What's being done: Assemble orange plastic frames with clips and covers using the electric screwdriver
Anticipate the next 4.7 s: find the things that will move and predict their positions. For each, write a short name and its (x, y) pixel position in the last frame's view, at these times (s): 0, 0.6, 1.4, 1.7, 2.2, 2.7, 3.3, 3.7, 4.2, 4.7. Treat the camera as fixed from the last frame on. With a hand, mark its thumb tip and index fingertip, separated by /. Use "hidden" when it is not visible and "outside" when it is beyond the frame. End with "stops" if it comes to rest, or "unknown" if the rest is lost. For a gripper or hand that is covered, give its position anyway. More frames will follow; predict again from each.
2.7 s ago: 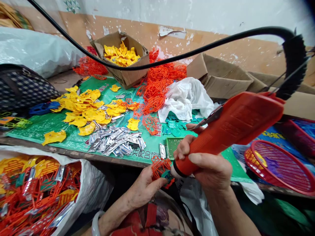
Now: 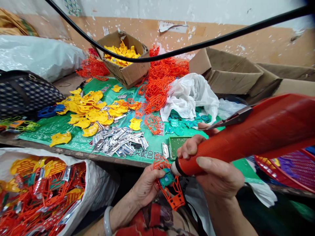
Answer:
orange-red electric screwdriver: (249, 134) (249, 134) (248, 136) (249, 138) (253, 142) (252, 141) (251, 142) (250, 142) (251, 144) (249, 145)
orange plastic frame with teal cover: (168, 183) (170, 180) (166, 172) (165, 172) (164, 173) (165, 171) stops
right hand: (199, 159)/(205, 132) (199, 157)/(205, 132) (195, 157)/(205, 135) (194, 158)/(206, 133) (193, 161)/(205, 132) (192, 160)/(203, 133) (190, 159)/(202, 134) (191, 159)/(200, 142) (191, 159)/(205, 130) (193, 161)/(208, 130)

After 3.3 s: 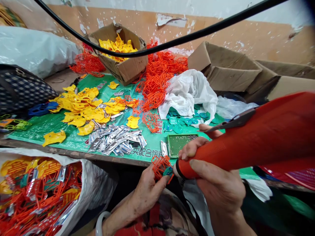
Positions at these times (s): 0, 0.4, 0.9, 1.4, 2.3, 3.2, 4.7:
orange-red electric screwdriver: (253, 141) (252, 141) (253, 143) (251, 144) (252, 144) (258, 135) (250, 129)
left hand: (168, 175)/(172, 168) (168, 175)/(171, 167) (168, 174)/(172, 169) (168, 174)/(172, 169) (169, 174)/(172, 170) (165, 171)/(168, 163) (166, 177)/(172, 166)
right hand: (189, 159)/(202, 133) (190, 158)/(199, 141) (190, 159)/(205, 128) (193, 160)/(207, 129) (191, 162)/(200, 142) (191, 157)/(197, 150) (184, 155)/(188, 154)

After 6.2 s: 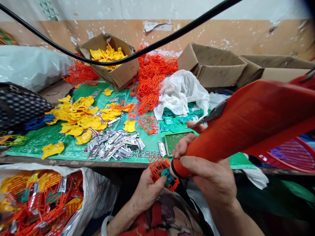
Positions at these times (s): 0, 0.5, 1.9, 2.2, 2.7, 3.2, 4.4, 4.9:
orange-red electric screwdriver: (244, 125) (245, 126) (242, 130) (242, 130) (239, 137) (243, 140) (214, 102) (211, 104)
orange plastic frame with teal cover: (164, 174) (165, 175) (168, 179) (168, 179) (168, 180) (167, 179) (165, 169) (165, 168)
left hand: (168, 175)/(171, 166) (170, 176)/(172, 167) (169, 175)/(171, 169) (169, 176)/(170, 169) (169, 178)/(173, 168) (170, 179)/(171, 167) (166, 170)/(165, 159) (167, 170)/(167, 159)
right hand: (180, 158)/(186, 153) (180, 159)/(186, 153) (181, 157)/(187, 150) (178, 158)/(185, 154) (169, 165)/(178, 163) (172, 170)/(179, 159) (186, 115)/(190, 115) (185, 116)/(189, 116)

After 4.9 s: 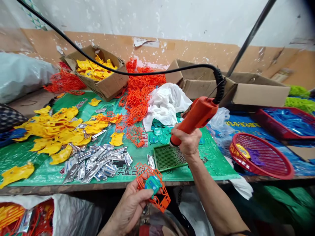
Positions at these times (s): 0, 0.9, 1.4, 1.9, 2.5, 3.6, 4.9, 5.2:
orange-red electric screwdriver: (195, 119) (196, 120) (195, 120) (195, 118) (224, 147) (218, 155) (220, 148) (218, 148)
left hand: (155, 190)/(155, 175) (156, 191)/(155, 177) (156, 191)/(156, 178) (157, 194)/(156, 177) (151, 188)/(151, 175) (150, 190)/(148, 175) (151, 188)/(148, 174) (153, 186)/(150, 173)
right hand: (172, 130)/(176, 130) (173, 130)/(177, 130) (173, 130)/(176, 131) (172, 129)/(177, 129) (178, 170)/(187, 147) (182, 178)/(191, 156) (171, 175)/(175, 157) (168, 174)/(172, 167)

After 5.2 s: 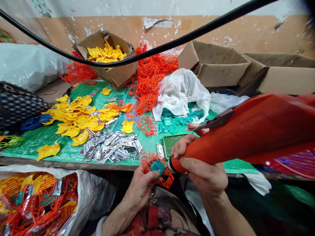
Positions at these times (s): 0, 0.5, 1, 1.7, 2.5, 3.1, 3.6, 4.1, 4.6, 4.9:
orange-red electric screwdriver: (244, 135) (242, 136) (236, 141) (218, 106) (210, 109) (234, 103) (250, 141) (242, 144) (246, 154) (242, 156)
orange plastic frame with teal cover: (158, 171) (159, 171) (158, 172) (163, 176) (164, 174) (164, 173) (163, 173) (163, 173) (163, 173) (161, 173)
left hand: (162, 171)/(159, 159) (162, 170)/(158, 159) (161, 171)/(159, 162) (163, 171)/(164, 164) (162, 169)/(164, 163) (163, 168)/(163, 162) (162, 169)/(164, 162) (163, 168)/(165, 163) (163, 169)/(166, 164) (161, 168)/(163, 163)
right hand: (181, 159)/(185, 153) (179, 158)/(181, 154) (173, 165)/(180, 154) (188, 117)/(192, 117) (183, 119)/(188, 118) (195, 119)/(199, 119) (189, 169)/(201, 137) (187, 172)/(192, 138) (174, 177)/(180, 159) (169, 179)/(176, 158)

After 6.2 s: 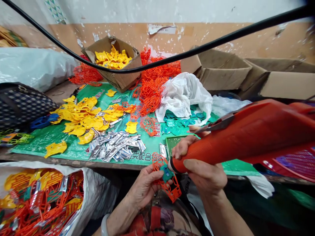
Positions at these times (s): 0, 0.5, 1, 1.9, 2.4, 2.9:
orange-red electric screwdriver: (244, 136) (225, 142) (209, 101) (193, 73) stops
orange plastic frame with teal cover: (167, 177) (164, 182) (157, 187) (154, 232) (148, 215) hidden
left hand: (165, 172)/(167, 166) (164, 178)/(167, 174) (159, 186)/(159, 179) (158, 232)/(161, 206) (152, 219)/(148, 192) unknown
right hand: (183, 160)/(192, 135) (181, 160)/(191, 135) (186, 116)/(193, 112) (221, 134)/(220, 131) (212, 126)/(213, 123) (207, 122)/(208, 120)

